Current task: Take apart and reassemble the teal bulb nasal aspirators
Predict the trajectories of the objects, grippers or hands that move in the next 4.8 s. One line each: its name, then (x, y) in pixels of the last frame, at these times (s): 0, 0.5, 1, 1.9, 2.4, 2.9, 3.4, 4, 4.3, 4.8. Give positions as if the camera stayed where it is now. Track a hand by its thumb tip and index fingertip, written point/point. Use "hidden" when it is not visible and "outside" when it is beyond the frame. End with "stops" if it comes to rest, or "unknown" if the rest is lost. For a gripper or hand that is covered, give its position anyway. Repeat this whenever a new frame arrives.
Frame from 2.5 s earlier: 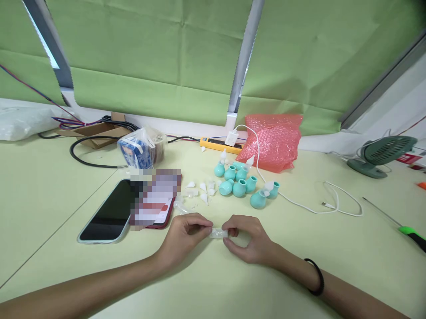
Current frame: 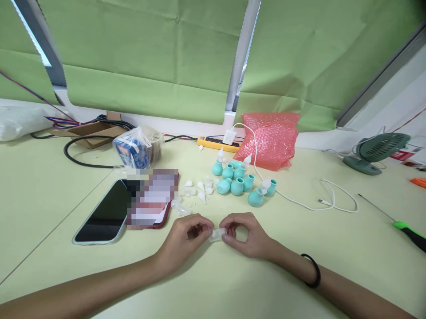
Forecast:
clear plastic connector tube: (218, 234) (217, 237) (216, 236) (214, 234) (214, 240) (215, 236) (214, 237) (214, 236) (212, 238) (211, 239)
left hand: (213, 229)/(215, 231) (213, 228)/(211, 234) (207, 232)/(215, 236) (211, 238)/(217, 227) (212, 245)/(215, 239) (214, 244)/(219, 232) (216, 243)/(219, 232) (214, 241)/(214, 232) (212, 245)/(216, 235) (207, 245)/(208, 239)
right hand: (225, 236)/(220, 233) (224, 242)/(213, 238) (224, 240)/(214, 235) (223, 233)/(215, 226) (220, 242)/(214, 236) (221, 240)/(217, 235) (221, 243)/(216, 236) (221, 243)/(216, 237) (220, 246)/(215, 238) (219, 223)/(215, 215)

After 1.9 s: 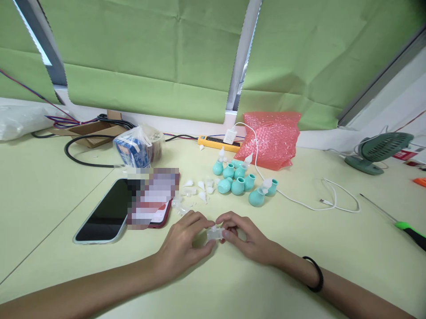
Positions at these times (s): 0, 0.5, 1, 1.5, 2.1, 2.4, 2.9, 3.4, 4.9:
teal rubber bulb: (238, 186) (238, 186) (238, 186) (238, 186) (238, 186) (238, 186) (238, 186) hidden (227, 228)
clear plastic connector tube: (215, 234) (215, 240) (216, 236) (215, 237) (214, 236) (213, 238) (212, 239) (209, 236) (208, 229)
left hand: (212, 238)/(218, 227) (213, 245)/(215, 239) (215, 244)/(220, 232) (217, 243)/(220, 232) (215, 241)/(215, 232) (213, 245)/(217, 235) (208, 245)/(209, 239) (207, 244)/(210, 234) (208, 235)/(210, 221)
right hand: (224, 233)/(216, 226) (221, 242)/(215, 236) (222, 240)/(217, 235) (222, 243)/(217, 236) (222, 243)/(217, 237) (220, 246)/(216, 238) (220, 223)/(215, 215) (216, 192)/(217, 183) (227, 235)/(213, 217)

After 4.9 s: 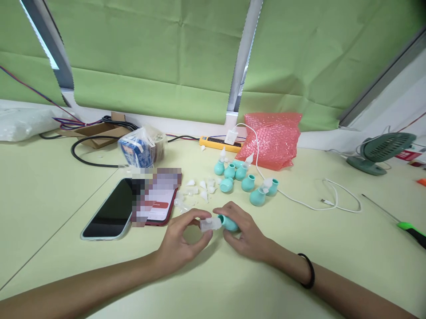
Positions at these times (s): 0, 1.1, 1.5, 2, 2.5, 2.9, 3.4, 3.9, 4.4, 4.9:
teal rubber bulb: (229, 223) (236, 235) (237, 237) (238, 223) (241, 224) (240, 225) stops
clear plastic connector tube: (210, 224) (222, 237) (222, 236) (228, 215) (230, 216) (229, 218) (229, 219) (227, 219) stops
white cone nozzle tip: (204, 195) (204, 195) (204, 195) hidden hidden hidden (208, 195) (216, 209) (217, 211) (216, 213)
left hand: (210, 230)/(212, 217) (219, 245)/(232, 237) (218, 246)/(234, 243) (195, 203)/(215, 194) (192, 207)/(211, 199) (198, 207)/(207, 210) (205, 203)/(215, 198) (217, 211)/(217, 204) (218, 211)/(218, 206) (218, 215)/(219, 210)
right hand: (229, 231)/(215, 213) (228, 254)/(234, 246) (227, 262)/(231, 255) (221, 224)/(220, 223) (223, 226)/(222, 226) (222, 230)/(222, 230) (221, 231)/(222, 231) (222, 230)/(225, 233) (220, 231)/(228, 235) (220, 233)/(231, 238)

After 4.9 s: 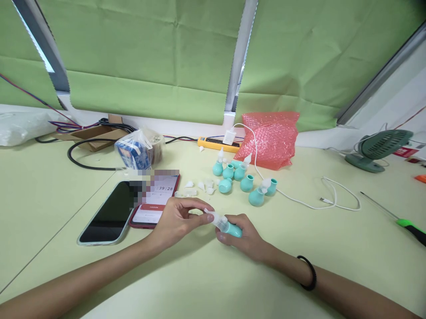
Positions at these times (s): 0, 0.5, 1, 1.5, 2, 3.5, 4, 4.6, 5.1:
teal rubber bulb: (234, 230) (236, 230) (235, 233) (235, 232) (235, 235) (242, 198) (246, 196) (241, 201) (238, 200)
clear plastic connector tube: (223, 224) (224, 223) (224, 226) (225, 225) (226, 225) (249, 193) (250, 201) (249, 194) (244, 189)
white cone nozzle tip: (214, 216) (215, 215) (215, 218) (217, 218) (215, 217) (253, 190) (255, 204) (254, 191) (247, 184)
left hand: (214, 218)/(216, 213) (216, 215)/(217, 212) (216, 223)/(218, 220) (219, 223)/(219, 219) (220, 226)/(226, 229) (194, 207)/(198, 213) (181, 209)/(193, 207) (177, 217)/(190, 221) (183, 223)/(194, 228)
right hand: (217, 236)/(229, 241) (218, 233)/(230, 240) (217, 236)/(231, 241) (218, 236)/(230, 240) (223, 233)/(227, 240) (244, 190)/(246, 182) (239, 194)/(241, 197) (239, 188)/(246, 186) (242, 186)/(248, 178)

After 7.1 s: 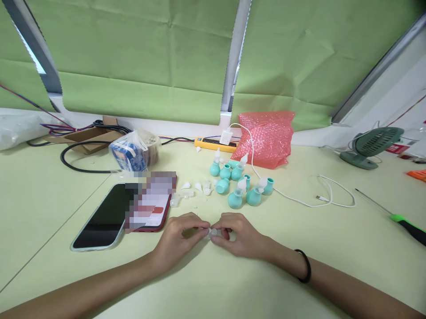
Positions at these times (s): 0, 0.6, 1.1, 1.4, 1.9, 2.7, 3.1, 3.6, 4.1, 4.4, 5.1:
clear plastic connector tube: (215, 233) (215, 231) (212, 224) (214, 233) stops
left hand: (208, 230)/(213, 230) (207, 228)/(211, 229) (213, 247)/(213, 247) (211, 236)/(212, 232) (212, 238)/(216, 233) (210, 239)/(216, 234) (207, 239)/(212, 238) (208, 241)/(212, 239) (207, 243)/(212, 240) (207, 242)/(215, 234) (196, 243)/(215, 238)
right hand: (214, 239)/(212, 236) (212, 239)/(209, 232) (217, 230)/(210, 223) (216, 240)/(209, 235) (215, 243)/(214, 246) (216, 243)/(208, 240) (215, 242)/(210, 240) (215, 242)/(209, 240) (214, 243)/(209, 240) (214, 243)/(212, 241) (214, 242)/(207, 239)

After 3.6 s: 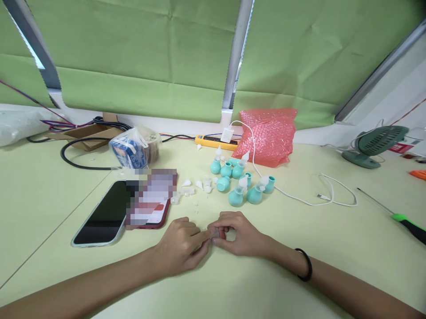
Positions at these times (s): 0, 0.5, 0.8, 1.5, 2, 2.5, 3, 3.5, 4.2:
left hand: (208, 238)/(213, 236) (208, 240)/(212, 238) (207, 239)/(215, 232) (196, 241)/(216, 236) (198, 241)/(215, 238) (200, 246)/(211, 248) (198, 241)/(214, 239) (199, 243)/(218, 238) (199, 236)/(218, 231)

